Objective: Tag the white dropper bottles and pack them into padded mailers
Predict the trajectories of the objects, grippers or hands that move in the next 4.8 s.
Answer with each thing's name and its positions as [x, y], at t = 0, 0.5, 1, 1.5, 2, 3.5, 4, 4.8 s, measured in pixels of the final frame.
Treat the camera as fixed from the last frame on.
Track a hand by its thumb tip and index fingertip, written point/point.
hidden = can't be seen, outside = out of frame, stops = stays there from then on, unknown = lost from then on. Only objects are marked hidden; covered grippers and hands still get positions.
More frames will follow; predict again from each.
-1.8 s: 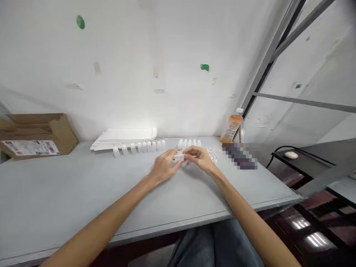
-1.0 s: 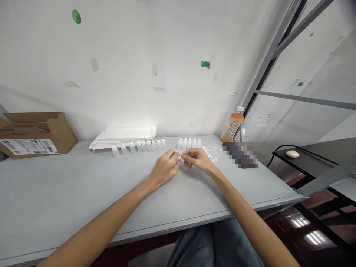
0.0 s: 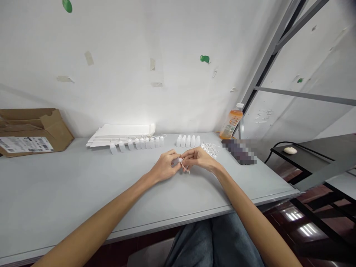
white dropper bottle: [176, 162] [176, 161] [175, 159] [176, 157] [177, 154] [178, 153] [178, 154] [179, 157]
thin white string tag: [185, 166] [186, 166] [185, 160] [185, 151] [182, 153] [185, 158] [184, 162] [187, 163]
left hand: [181, 162]/[183, 166] [180, 161]/[182, 165] [178, 159]/[183, 158] [177, 158]/[185, 153] [180, 157]/[182, 151] [179, 155]/[182, 149] [178, 156]/[182, 153] [175, 156]/[185, 154]
right hand: [183, 164]/[180, 161] [182, 162]/[180, 160] [178, 157]/[179, 157] [179, 156]/[182, 158] [181, 155]/[181, 153] [183, 153]/[184, 143] [182, 155]/[178, 155] [183, 157]/[182, 156]

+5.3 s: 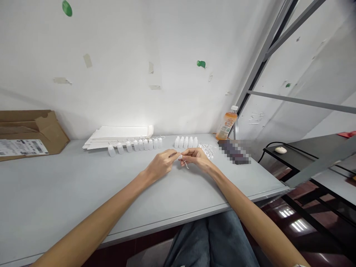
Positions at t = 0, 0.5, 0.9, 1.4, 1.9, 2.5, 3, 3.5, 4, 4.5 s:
thin white string tag: [185, 163] [185, 165] [183, 161] [182, 158] [182, 159] [181, 157] [178, 164] [171, 168] hidden hidden
small white bottle cap: hidden hidden hidden hidden hidden hidden hidden [202, 157] [183, 154] [180, 155]
left hand: [171, 158]/[182, 156] [171, 158]/[182, 157] [177, 156]/[179, 154] [177, 156]/[179, 153] [176, 155]/[179, 154] [178, 155]/[180, 148] [177, 154]/[177, 157] [178, 157]/[175, 159] [181, 158]/[177, 163] [180, 159]/[177, 164]
right hand: [183, 158]/[181, 157] [183, 158]/[182, 158] [180, 156]/[179, 155] [179, 155]/[178, 154] [180, 155]/[179, 155] [184, 148]/[181, 148] [210, 149]/[210, 152] [203, 157]/[204, 161] [188, 153]/[185, 155] [181, 156]/[178, 155]

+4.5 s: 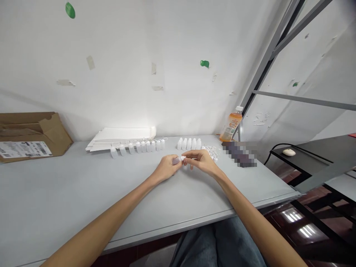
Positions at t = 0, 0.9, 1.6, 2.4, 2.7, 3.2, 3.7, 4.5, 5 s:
white dropper bottle: [177, 160] [179, 161] [179, 163] [178, 162] [178, 162] [179, 162] [179, 162] [179, 161] [171, 149]
small white bottle cap: [183, 158] [184, 159] [183, 160] [182, 161] [182, 160] [183, 161] [183, 161] [183, 159] [172, 145]
left hand: [183, 162]/[180, 167] [184, 163]/[179, 167] [185, 164]/[179, 169] [184, 164]/[180, 168] [184, 164]/[183, 166] [186, 164]/[185, 167] [183, 164]/[181, 168] [187, 163]/[181, 168] [177, 148]/[174, 157]
right hand: [184, 159]/[181, 157] [185, 154]/[186, 160] [184, 155]/[188, 167] [182, 159]/[183, 164] [182, 157]/[188, 167] [182, 157]/[190, 167] [182, 157]/[191, 167] [184, 153]/[190, 164] [182, 157]/[184, 162]

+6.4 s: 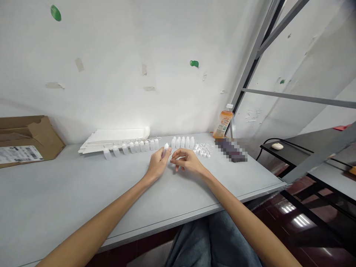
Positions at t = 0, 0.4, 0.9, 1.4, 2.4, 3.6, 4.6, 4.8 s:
white dropper bottle: [165, 150] [167, 153] [169, 156] [169, 157] [170, 160] [172, 158] [111, 156] [102, 161]
small white bottle cap: [167, 145] [170, 150] [172, 153] [173, 154] [173, 158] [175, 156] [112, 151] [103, 156]
left hand: [171, 148]/[166, 159] [172, 153]/[171, 157] [175, 153]/[172, 161] [175, 155]/[173, 163] [173, 159]/[172, 164] [175, 158]/[173, 160] [115, 158]/[111, 153] [107, 162]/[105, 160]
right hand: [171, 162]/[173, 159] [177, 153]/[178, 153] [179, 150]/[179, 150] [179, 151]/[179, 151] [176, 157]/[177, 159] [177, 154]/[179, 158] [184, 149]/[185, 156] [184, 149]/[185, 156]

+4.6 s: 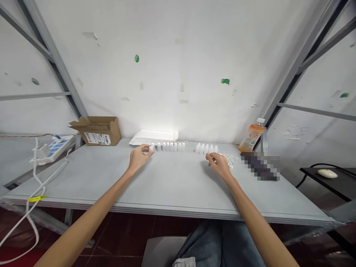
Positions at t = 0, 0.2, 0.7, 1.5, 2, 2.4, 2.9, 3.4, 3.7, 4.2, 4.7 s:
white dropper bottle: [151, 149] [145, 151] stops
small white bottle cap: [152, 145] [145, 148] stops
white dropper bottle: [198, 148] [198, 148] [198, 148] [198, 148] [198, 148] [196, 153] [192, 159] [193, 160] stops
thin white string tag: hidden hidden hidden hidden hidden hidden [227, 157] [221, 146] [204, 151] [199, 155] [200, 156]
left hand: [154, 151]/[151, 147] [147, 153]/[146, 151] [146, 153]/[146, 150] [194, 152]/[195, 147] [199, 151]/[197, 147] [196, 156]/[196, 154] [193, 162]/[193, 160] [194, 162]/[195, 161] stops
right hand: [207, 154]/[207, 161] [207, 154]/[207, 161] [207, 154]/[208, 161] [209, 156]/[208, 161] [232, 148]/[228, 152] [246, 149]/[242, 150] [229, 159]/[228, 157] [222, 145]/[221, 145] [205, 150]/[206, 151] [199, 155]/[198, 156] [199, 157]/[198, 157]

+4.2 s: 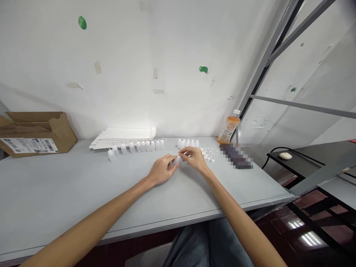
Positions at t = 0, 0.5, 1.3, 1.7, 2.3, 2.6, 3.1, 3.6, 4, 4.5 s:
thin white string tag: [180, 154] [181, 155] [183, 154] [180, 154] [176, 157] [174, 157] [174, 158] [178, 160] [183, 155] [183, 154]
left hand: [178, 165]/[179, 161] [176, 163]/[178, 161] [176, 160]/[180, 154] [175, 158]/[179, 155] [173, 157]/[177, 158] [173, 158]/[175, 156] [173, 161]/[177, 158] [176, 164]/[180, 156] [176, 157]/[179, 158] [177, 158]/[181, 155]
right hand: [180, 154]/[179, 155] [180, 157]/[179, 156] [180, 157]/[181, 154] [180, 156]/[179, 154] [178, 160]/[177, 157] [177, 161]/[177, 153] [177, 162]/[175, 162] [180, 161]/[181, 160] [181, 157]/[182, 155] [183, 156]/[182, 154]

